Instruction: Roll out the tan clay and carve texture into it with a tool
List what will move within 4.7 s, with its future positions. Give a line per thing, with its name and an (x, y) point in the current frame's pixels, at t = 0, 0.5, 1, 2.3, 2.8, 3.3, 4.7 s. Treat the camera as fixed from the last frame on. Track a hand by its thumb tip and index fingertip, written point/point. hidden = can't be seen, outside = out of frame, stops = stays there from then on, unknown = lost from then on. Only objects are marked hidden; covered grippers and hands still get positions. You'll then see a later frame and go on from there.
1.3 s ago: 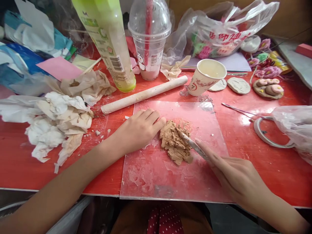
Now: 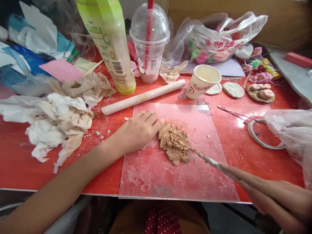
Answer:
clay-smeared sculpting tool: (222, 168) (214, 114) (208, 118) (206, 159) (212, 151) (228, 160) (240, 147)
right hand: (247, 186)/(225, 163) (218, 110)/(218, 119) (212, 110)/(220, 118) (207, 160)/(221, 173) (216, 154)/(211, 159) (232, 160)/(233, 170) (247, 144)/(242, 151)

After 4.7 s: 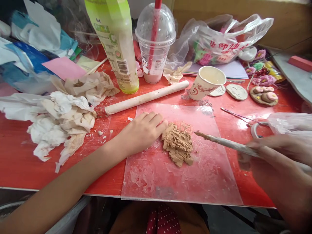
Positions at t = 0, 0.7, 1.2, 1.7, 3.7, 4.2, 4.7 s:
clay-smeared sculpting tool: (246, 150) (208, 158) (217, 163) (213, 168) (210, 162) (224, 166) (238, 178)
left hand: (161, 130)/(164, 124) (161, 130)/(164, 125) (160, 130)/(164, 124) (160, 130)/(164, 124) (160, 129)/(164, 124) (160, 130)/(163, 124) (180, 159)/(184, 152)
right hand: (254, 148)/(248, 155) (216, 167)/(204, 153) (232, 176)/(217, 156) (228, 186)/(207, 168) (217, 172)/(201, 153) (235, 179)/(220, 157) (252, 191)/(232, 167)

